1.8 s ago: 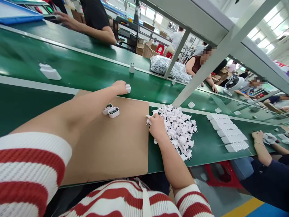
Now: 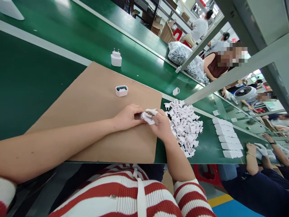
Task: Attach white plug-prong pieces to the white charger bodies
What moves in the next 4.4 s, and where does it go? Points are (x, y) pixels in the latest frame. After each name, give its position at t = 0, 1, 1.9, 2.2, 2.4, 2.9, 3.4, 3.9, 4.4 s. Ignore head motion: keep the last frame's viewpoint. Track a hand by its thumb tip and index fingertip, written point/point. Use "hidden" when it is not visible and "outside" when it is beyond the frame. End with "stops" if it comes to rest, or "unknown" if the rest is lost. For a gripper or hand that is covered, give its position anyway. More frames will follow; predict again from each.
white charger body: (140, 116) (140, 116) (145, 117) (146, 117) (146, 118) (139, 109) (87, 89) stops
white charger body: (176, 92) (176, 92) (176, 92) (176, 92) (176, 92) (176, 92) (176, 92) (136, 70) (141, 112)
left hand: (148, 121)/(145, 117) (148, 121)/(144, 118) (144, 110)/(146, 112) (146, 112)/(143, 118) (142, 124)/(147, 116) (145, 114)/(141, 108) (92, 84)/(83, 73) (145, 78)/(138, 70) (148, 115)/(150, 106)
right hand: (149, 118)/(146, 112) (151, 117)/(144, 112) (151, 118)/(147, 111) (151, 118)/(147, 111) (150, 118)/(147, 109) (158, 111)/(159, 101) (166, 114)/(161, 110) (160, 108)/(166, 104) (160, 113)/(162, 104)

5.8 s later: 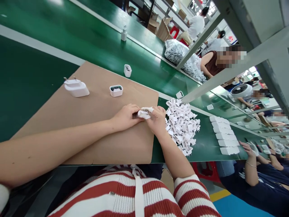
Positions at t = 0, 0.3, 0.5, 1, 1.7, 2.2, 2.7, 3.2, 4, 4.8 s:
white charger body: (140, 115) (161, 105) (162, 71) (68, 23) stops
white charger body: (128, 71) (128, 71) (128, 71) (122, 67) (146, 116) (144, 113) (139, 114) (140, 112) (140, 114) (127, 56)
white plug-prong piece: hidden hidden hidden (162, 110) (160, 115) (153, 114) (149, 118) (147, 112) (144, 112) hidden
left hand: (145, 118)/(143, 116) (149, 105)/(150, 98) (146, 79)/(145, 70) (135, 66)/(122, 62) (141, 120)/(143, 105) (145, 119)/(145, 113) (143, 126)/(144, 104) (145, 118)/(141, 112) (145, 117)/(138, 114) (125, 66)/(119, 54)
right hand: (143, 113)/(141, 110) (163, 110)/(163, 102) (167, 112)/(166, 107) (168, 113)/(164, 108) (157, 119)/(158, 110) (150, 112)/(151, 109) (146, 120)/(147, 112) (150, 113)/(147, 106) (150, 117)/(142, 115) (170, 118)/(166, 115)

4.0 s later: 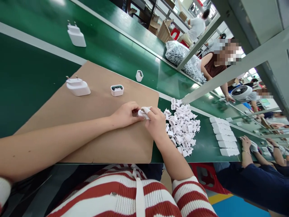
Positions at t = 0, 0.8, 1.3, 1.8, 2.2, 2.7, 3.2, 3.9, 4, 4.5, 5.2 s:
white charger body: (117, 90) (117, 90) (117, 90) (117, 90) (117, 90) (117, 90) (117, 90) (117, 90) (117, 90) (117, 90) (124, 98)
white charger body: (141, 113) (133, 56) (104, 45) (32, 15) stops
white charger body: (140, 75) (140, 75) (140, 75) (146, 91) (151, 105) (141, 114) (137, 112) (137, 114) (139, 116) (143, 71) (73, 41)
white plug-prong piece: hidden (166, 115) (166, 110) (166, 111) (166, 110) (147, 113) (144, 112) (144, 111) (145, 112) hidden hidden
left hand: (146, 117)/(138, 114) (127, 67)/(121, 55) (142, 68)/(125, 53) unknown
right hand: (150, 117)/(143, 114) (171, 119)/(167, 116) (163, 111)/(166, 102) (164, 111)/(164, 104) (164, 106)/(161, 107) (149, 113)/(146, 107) (147, 113)/(140, 108) (149, 115)/(144, 115) (148, 115)/(142, 111) (166, 117)/(160, 107) (157, 110)/(157, 105)

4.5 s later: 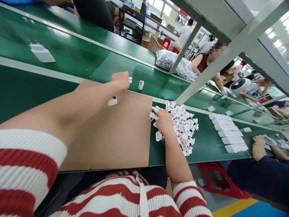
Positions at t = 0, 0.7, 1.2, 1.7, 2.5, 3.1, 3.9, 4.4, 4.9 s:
white charger body: (112, 101) (117, 106) (131, 116) (129, 117) (129, 118) (134, 122) (132, 81) (44, 54) (44, 54)
white charger body: (130, 80) (61, 65) stops
white charger body: (141, 85) (141, 85) (141, 85) (141, 85) (141, 85) (141, 85) (141, 85) (136, 83) (130, 80)
white plug-prong piece: (154, 116) (149, 113) (145, 114) (137, 116) (138, 117) (138, 117) hidden hidden hidden
left hand: (130, 86)/(127, 79) (121, 110)/(121, 105) (135, 122)/(134, 109) (137, 121)/(137, 119) (138, 121)/(136, 120) (138, 122)/(136, 120) (132, 84)/(127, 83) unknown
right hand: (160, 119)/(153, 110) (147, 112)/(148, 109) (143, 115)/(144, 111) (140, 117)/(135, 113) (142, 119)/(137, 115) (143, 120)/(141, 121) (159, 115)/(157, 111) (157, 114)/(157, 108) (155, 107)/(153, 107)

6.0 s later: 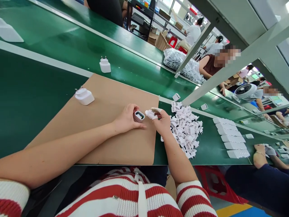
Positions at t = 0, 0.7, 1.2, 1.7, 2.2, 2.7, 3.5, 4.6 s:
white charger body: (140, 116) (136, 116) (134, 116) (140, 118) (146, 93) (131, 72) (85, 51) (85, 51)
white charger body: (176, 97) (176, 97) (176, 97) (176, 97) (176, 97) (176, 97) (138, 113) (139, 115)
white plug-prong piece: (151, 114) (147, 116) (144, 117) (145, 116) hidden hidden hidden hidden
white plug-prong piece: hidden hidden hidden hidden (164, 136) (172, 120) (157, 117) (146, 116)
left hand: (146, 126)/(138, 111) (145, 122)/(145, 114) (145, 122)/(140, 119) (146, 122)/(142, 118) (144, 98)/(143, 94) (139, 73)/(135, 74) (143, 115)/(141, 112) (144, 120)/(143, 117)
right hand: (149, 113)/(151, 109) (149, 115)/(148, 111) (147, 118)/(140, 114) (148, 120)/(142, 115) (167, 138)/(166, 130) (174, 126)/(171, 119) (153, 119)/(158, 109) (148, 116)/(146, 111)

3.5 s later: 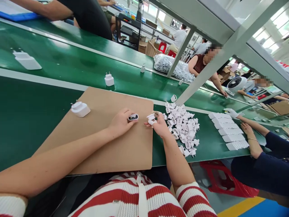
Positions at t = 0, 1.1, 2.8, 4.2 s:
white charger body: (133, 118) (124, 117) (130, 84) (107, 81)
white charger body: (174, 98) (174, 98) (174, 98) (139, 123)
white plug-prong piece: (152, 119) (140, 119) hidden hidden
white plug-prong piece: hidden hidden (157, 119) (144, 123)
left hand: (138, 119)/(136, 116) (139, 123)/(138, 121) (134, 88)/(128, 82) (143, 127)/(140, 125)
right hand: (147, 121)/(151, 112) (142, 119)/(140, 115) (160, 123)/(159, 117) (146, 124)/(139, 120)

